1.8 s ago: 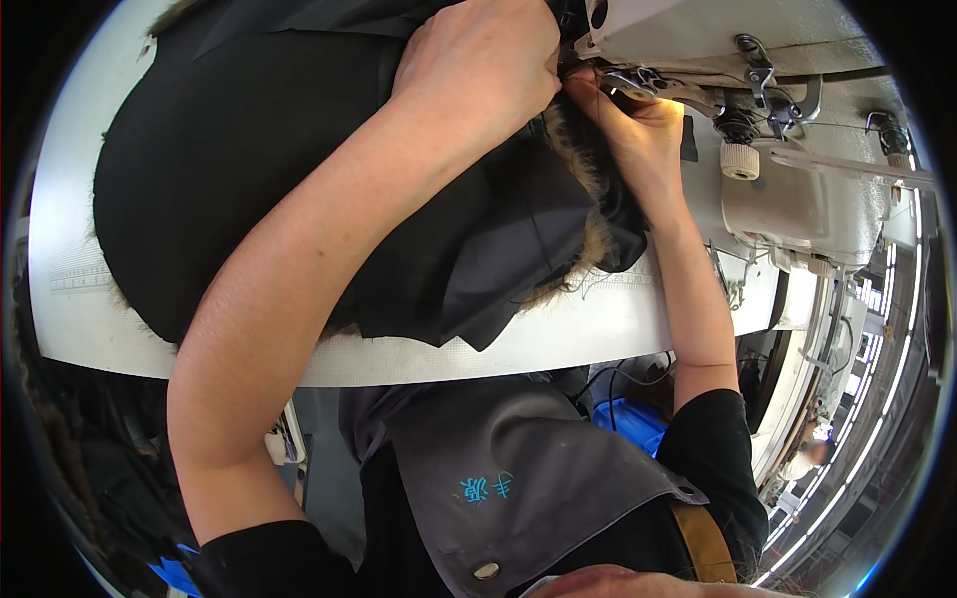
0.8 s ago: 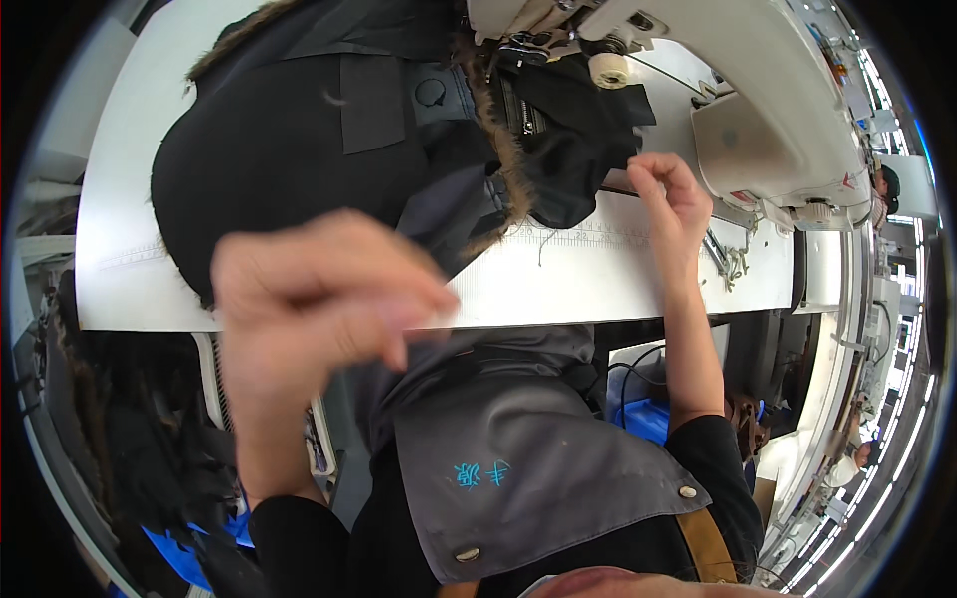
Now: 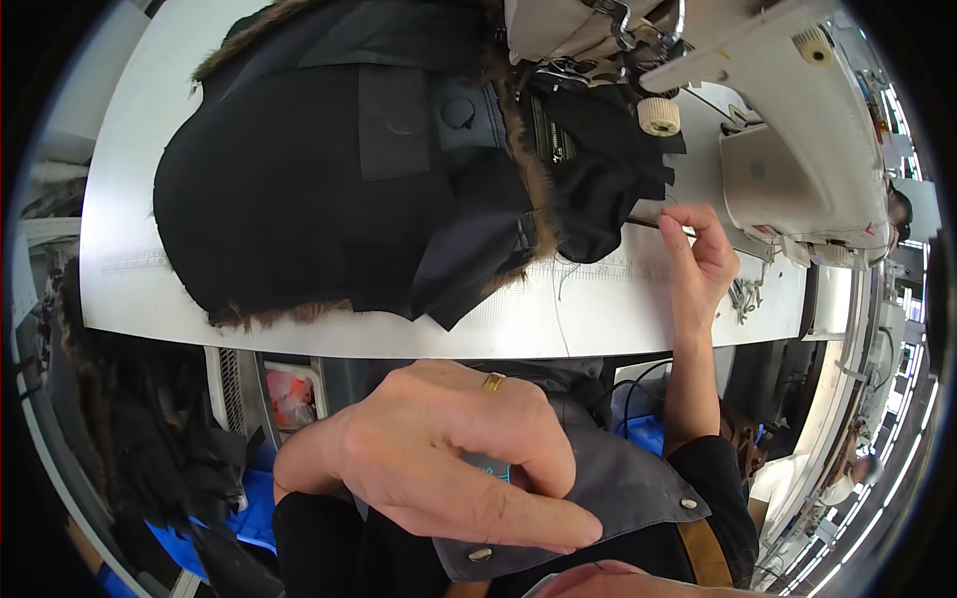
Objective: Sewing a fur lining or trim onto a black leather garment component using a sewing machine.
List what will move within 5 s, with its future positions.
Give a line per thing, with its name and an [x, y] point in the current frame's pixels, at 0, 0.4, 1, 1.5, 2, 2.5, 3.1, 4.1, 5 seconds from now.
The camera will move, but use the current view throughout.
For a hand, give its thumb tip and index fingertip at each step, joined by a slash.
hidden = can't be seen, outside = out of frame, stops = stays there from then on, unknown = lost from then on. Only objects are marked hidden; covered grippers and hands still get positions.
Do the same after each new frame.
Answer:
left hand: [535, 522]/[575, 519] [444, 154]/[445, 140] [498, 86]/[489, 75] [499, 90]/[495, 81] [496, 90]/[496, 85] [494, 87]/[490, 84] [495, 87]/[490, 85] [495, 79]/[482, 89] [502, 77]/[493, 79]
right hand: [666, 223]/[670, 216] [897, 260]/[897, 264] [885, 258]/[879, 241] [638, 162]/[629, 141] [605, 129]/[606, 119] [610, 130]/[608, 118] [611, 131]/[611, 113] [609, 125]/[605, 110] [574, 112]/[575, 97]

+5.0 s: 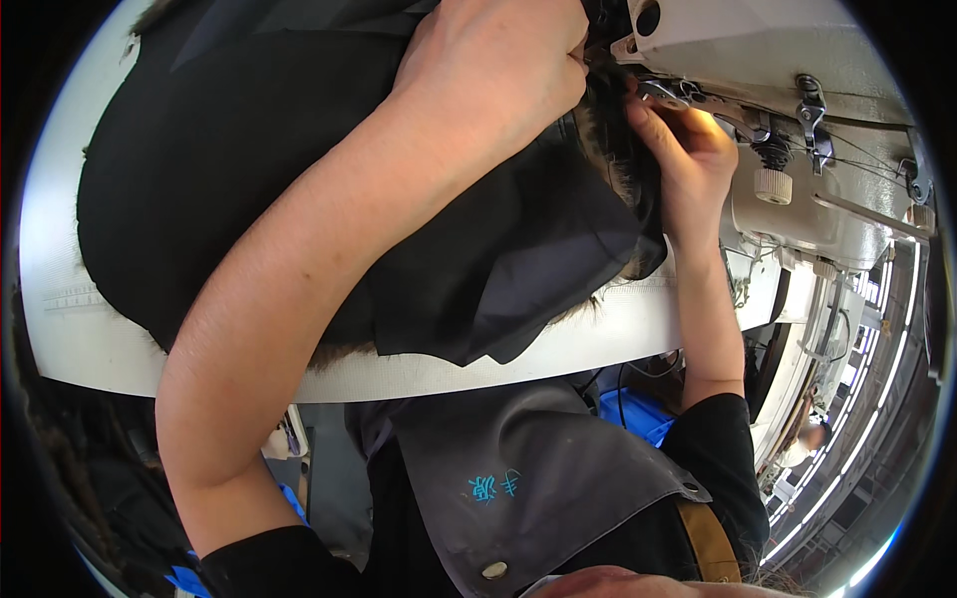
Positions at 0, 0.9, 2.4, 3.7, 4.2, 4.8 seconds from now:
right hand: [628, 110]/[627, 92] [599, 87]/[592, 73] [591, 83]/[585, 68] [598, 83]/[587, 70] [600, 82]/[593, 69] [590, 85]/[582, 67]

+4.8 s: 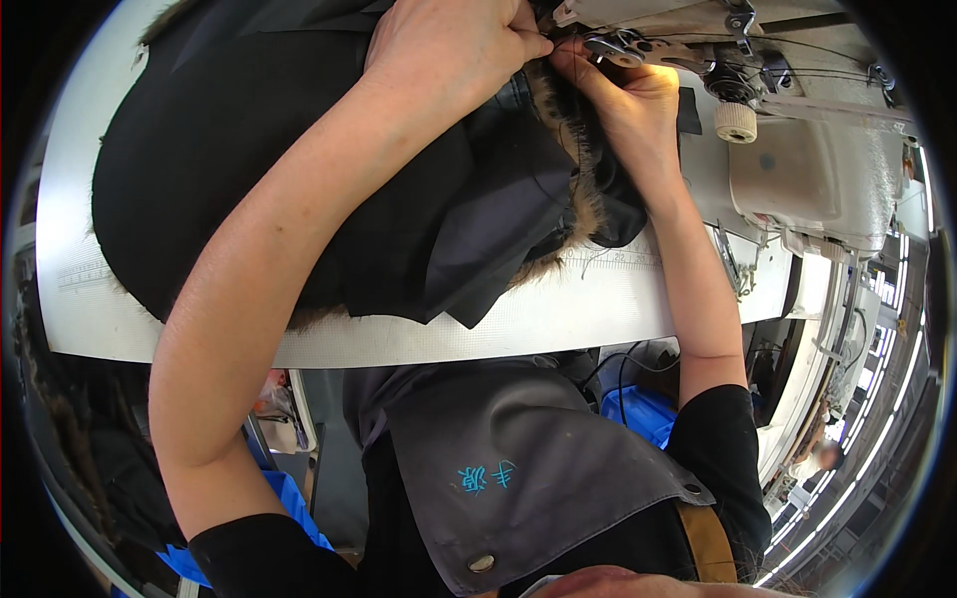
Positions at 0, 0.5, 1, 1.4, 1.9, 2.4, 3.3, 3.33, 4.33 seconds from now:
black fur-trimmed garment piece: [392, 176] [392, 176] [392, 176] [392, 176] [392, 176] [392, 176] [392, 176] [392, 176] [438, 139]
left hand: [539, 39]/[524, 31] [522, 37]/[505, 22] [452, 35]/[446, 10] [437, 25]/[434, 12] [431, 313]/[438, 293] [436, 207]/[434, 195] [446, 238]/[433, 226] [438, 250]/[428, 237] [501, 126]/[483, 96]
right hand: [559, 60]/[550, 44] [563, 66]/[563, 55] [694, 95]/[677, 82] [706, 154]/[692, 144] [672, 147]/[670, 138] [656, 143]/[654, 138] [639, 141]/[634, 132] [650, 142]/[643, 134] [537, 221]/[546, 143]

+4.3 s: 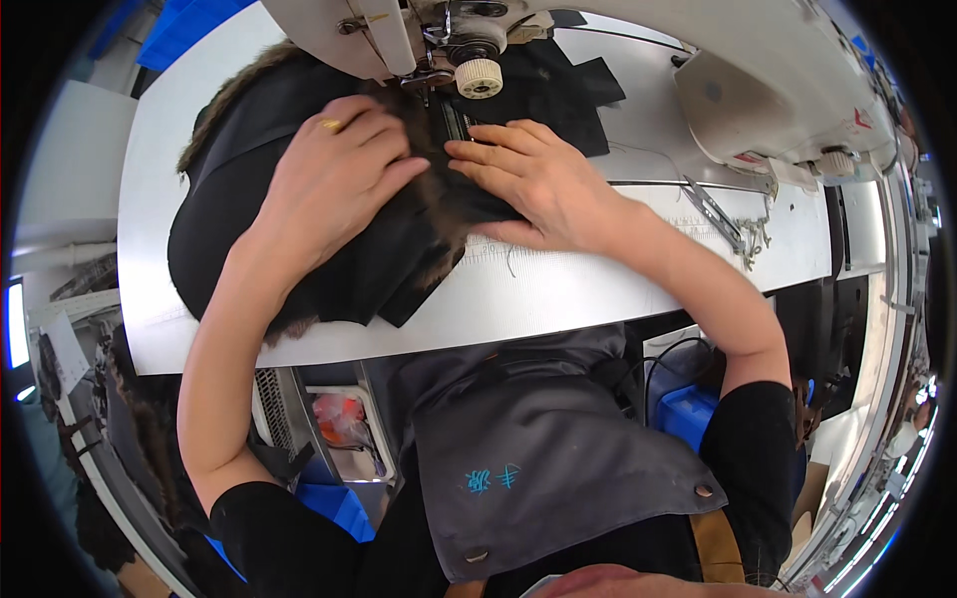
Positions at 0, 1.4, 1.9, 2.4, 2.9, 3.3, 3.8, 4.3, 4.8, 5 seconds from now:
left hand: [409, 164]/[391, 148] [397, 140]/[410, 108] [406, 144]/[408, 120] [402, 141]/[406, 119] [405, 135]/[407, 118] stops
right hand: [482, 228]/[461, 163] [478, 159]/[458, 124] [485, 164]/[463, 128] [479, 121]/[488, 113] [501, 121]/[496, 113] [501, 110]/[484, 88] [491, 102]/[537, 71] [525, 93]/[548, 84] stops

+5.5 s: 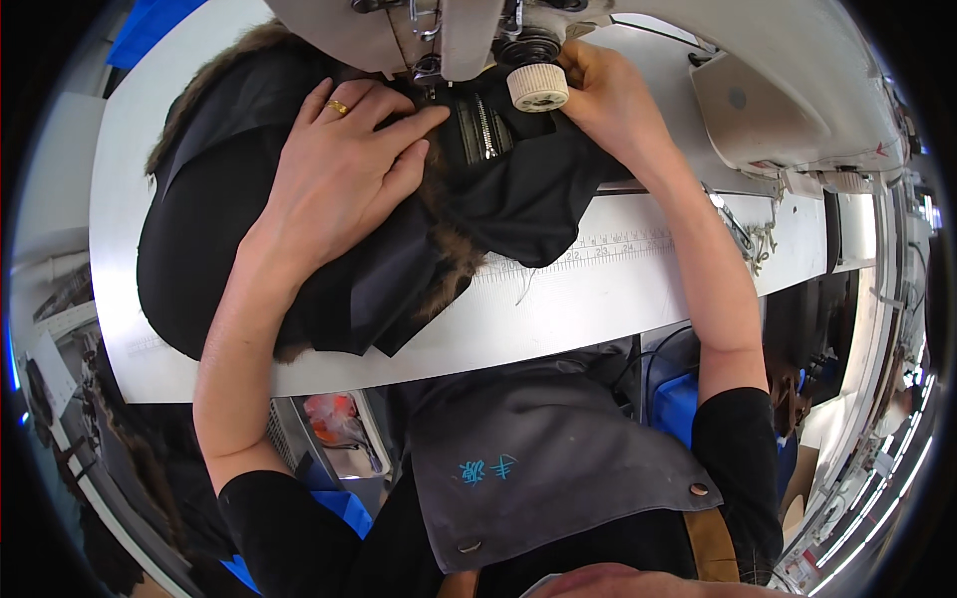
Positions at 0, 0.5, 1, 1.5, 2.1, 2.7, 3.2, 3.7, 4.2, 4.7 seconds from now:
right hand: [543, 89]/[558, 73] [543, 83]/[563, 70] [541, 80]/[559, 61] [550, 78]/[562, 51] [471, 100]/[472, 75] [468, 104]/[471, 88] [474, 110]/[471, 99] [479, 105]/[479, 97] [490, 105]/[493, 99] [535, 176]/[536, 163]

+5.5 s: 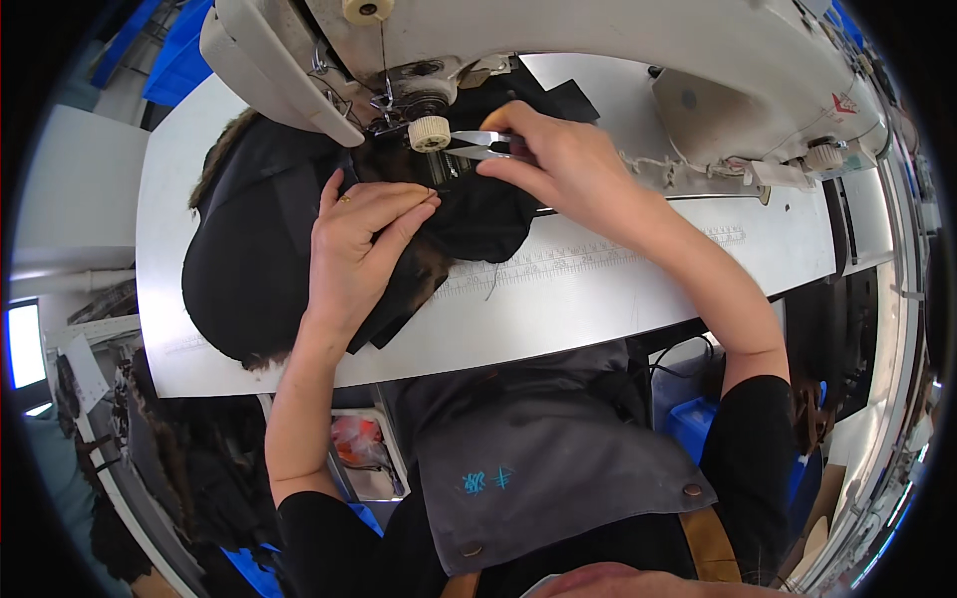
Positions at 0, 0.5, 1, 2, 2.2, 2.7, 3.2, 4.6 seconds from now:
metal thread snips: [481, 145] [458, 156] [458, 160] [626, 166] stops
length of black thread: [437, 191] [442, 198] [442, 202] [512, 313] stops
left hand: [425, 216]/[425, 206] [432, 219]/[433, 207] [433, 222]/[433, 209] outside outside unknown
right hand: [492, 165]/[500, 135] [450, 164]/[464, 141] [455, 168]/[477, 149] outside outside outside [568, 574]/[586, 565] [467, 249]/[434, 204]

